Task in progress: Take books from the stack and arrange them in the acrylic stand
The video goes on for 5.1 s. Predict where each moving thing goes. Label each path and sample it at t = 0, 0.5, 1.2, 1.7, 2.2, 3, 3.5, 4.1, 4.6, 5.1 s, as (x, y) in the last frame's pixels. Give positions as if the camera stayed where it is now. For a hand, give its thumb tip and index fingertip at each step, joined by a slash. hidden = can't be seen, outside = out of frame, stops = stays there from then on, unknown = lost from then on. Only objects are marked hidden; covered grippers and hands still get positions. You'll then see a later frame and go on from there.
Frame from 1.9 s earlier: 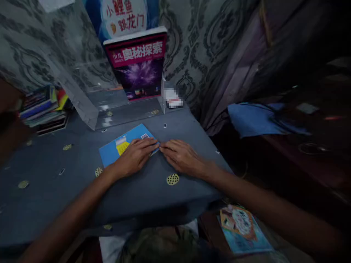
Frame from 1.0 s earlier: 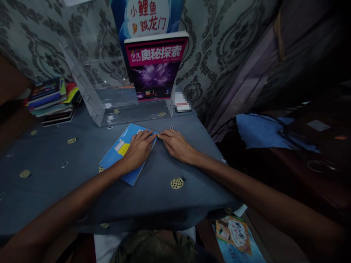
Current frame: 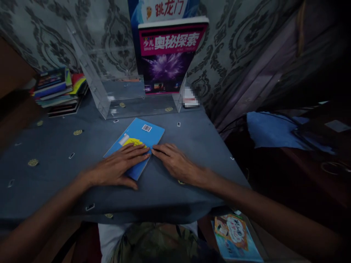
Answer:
blue paperback with yellow heart: (135, 146) (135, 140) (138, 136) (140, 134) (140, 134) (141, 135) (140, 135) (139, 136) stops
left hand: (138, 187)/(152, 155) (155, 170)/(156, 145) (154, 160)/(158, 145) (152, 158)/(154, 151) (152, 159)/(153, 151) (152, 157)/(154, 151) (150, 157)/(154, 151) (151, 159)/(153, 152) (148, 165)/(153, 161) (130, 143)/(134, 136)
right hand: (160, 157)/(148, 153) (161, 142)/(148, 138) (162, 143)/(149, 142) (164, 150)/(149, 153) (162, 149)/(151, 153) (162, 149)/(151, 153) (163, 150)/(152, 155) (163, 151)/(153, 158) (163, 157)/(153, 160) (156, 166)/(153, 162)

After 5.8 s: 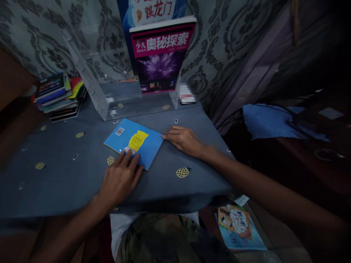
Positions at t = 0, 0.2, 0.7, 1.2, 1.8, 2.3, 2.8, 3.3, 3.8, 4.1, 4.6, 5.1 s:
blue paperback with yellow heart: (134, 142) (134, 142) (134, 141) (135, 140) (135, 139) (134, 139) (132, 140) (133, 143) (135, 151) (142, 168) (148, 177) (147, 135)
left hand: (140, 165)/(139, 155) (147, 158)/(147, 154) (150, 154)/(165, 147) (146, 165)/(163, 159) (147, 165)/(161, 159) (152, 167)/(160, 159) (155, 164)/(157, 162) (146, 153)/(146, 135) (144, 163)/(147, 143) (148, 185)/(154, 160) (149, 213)/(159, 174) (135, 149)/(140, 140)
right hand: (165, 139)/(160, 139) (164, 134)/(158, 135) (167, 135)/(158, 134) (161, 154)/(153, 151) (167, 142)/(157, 142) (170, 141)/(157, 137) (166, 142)/(156, 138) (160, 144)/(156, 137) (157, 171)/(156, 147) (169, 197)/(162, 172) (173, 198)/(169, 190) (158, 126)/(162, 116)

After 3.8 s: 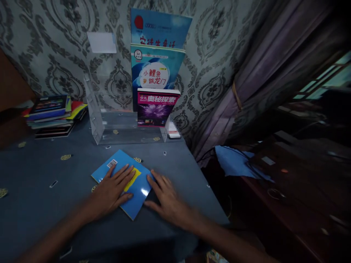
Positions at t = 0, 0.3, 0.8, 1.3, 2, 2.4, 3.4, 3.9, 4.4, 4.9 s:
blue paperback with yellow heart: (124, 180) (129, 200) (135, 212) (141, 166) (135, 157) (133, 164) (133, 168) stops
left hand: (131, 195)/(138, 173) (133, 222)/(143, 192) (131, 262)/(147, 208) (128, 179)/(132, 169) (125, 148)/(122, 143) (124, 157)/(123, 153) (126, 150)/(129, 147) (127, 152)/(132, 147) (133, 152)/(145, 148) (139, 151)/(147, 147)
right hand: (143, 204)/(145, 177) (153, 240)/(149, 206) (160, 238)/(156, 228) (153, 160)/(155, 151) (148, 145)/(149, 150) (142, 156)/(147, 159) (145, 157)/(141, 151) (148, 153)/(144, 148) (149, 154)/(144, 146) (150, 153)/(146, 146)

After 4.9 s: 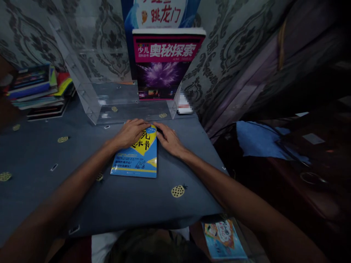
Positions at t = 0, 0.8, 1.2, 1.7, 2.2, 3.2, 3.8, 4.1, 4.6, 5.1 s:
blue paperback with yellow heart: (136, 150) (135, 152) (127, 156) (127, 156) (127, 157) (131, 152) (136, 145) stops
left hand: (142, 131)/(151, 126) (156, 142)/(154, 131) (154, 151)/(154, 145) (154, 148)/(152, 146) (154, 147)/(152, 146) (137, 147)/(138, 136) (141, 137)/(139, 128) (140, 137)/(142, 130) (151, 168)/(152, 152) (152, 165)/(153, 153)
right hand: (156, 133)/(150, 124) (158, 129)/(152, 125) (162, 129)/(156, 128) (163, 128)/(156, 127) (164, 126)/(157, 124) (153, 136)/(147, 133) (148, 128)/(142, 123) (151, 133)/(143, 126) (160, 152)/(151, 148) (160, 152)/(151, 150)

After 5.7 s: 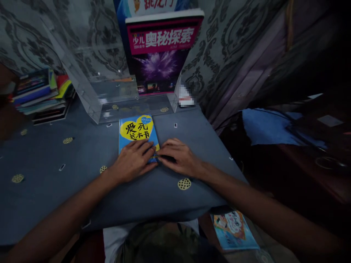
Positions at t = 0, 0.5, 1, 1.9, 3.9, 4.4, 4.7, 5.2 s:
blue paperback with yellow heart: (138, 140) (137, 141) (136, 141) (139, 143) (150, 138) (151, 136) (155, 125) (162, 98)
left hand: (157, 162)/(155, 150) (143, 167)/(154, 159) (130, 170)/(141, 166) (123, 130)/(124, 124) (133, 119)/(141, 122) (139, 120)/(142, 117) (142, 114)/(145, 106) (148, 87)/(148, 82)
right hand: (158, 157)/(155, 157) (157, 162)/(154, 165) (156, 160)/(152, 161) (144, 130)/(143, 120) (155, 115)/(152, 120) (158, 115)/(155, 119) (167, 105)/(165, 108) (177, 70)/(174, 80)

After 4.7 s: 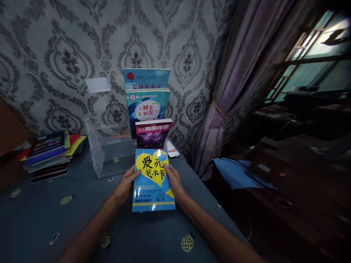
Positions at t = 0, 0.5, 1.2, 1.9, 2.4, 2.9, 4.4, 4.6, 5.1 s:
blue paperback with yellow heart: (153, 179) (157, 160) (152, 125) (153, 125) (153, 130) (151, 133) stops
left hand: (143, 171)/(144, 162) (148, 155)/(147, 149) (145, 126)/(142, 121) (144, 127)/(143, 125) (142, 131)/(139, 130) (139, 136)/(139, 131) (139, 137)/(136, 129) (139, 137)/(136, 130) (139, 137)/(135, 125)
right hand: (160, 163)/(159, 164) (165, 145)/(163, 147) (163, 115)/(159, 114) (164, 119)/(159, 117) (164, 125)/(160, 125) (162, 130)/(161, 130) (163, 131)/(161, 132) (163, 131)/(161, 132) (163, 131)/(161, 128)

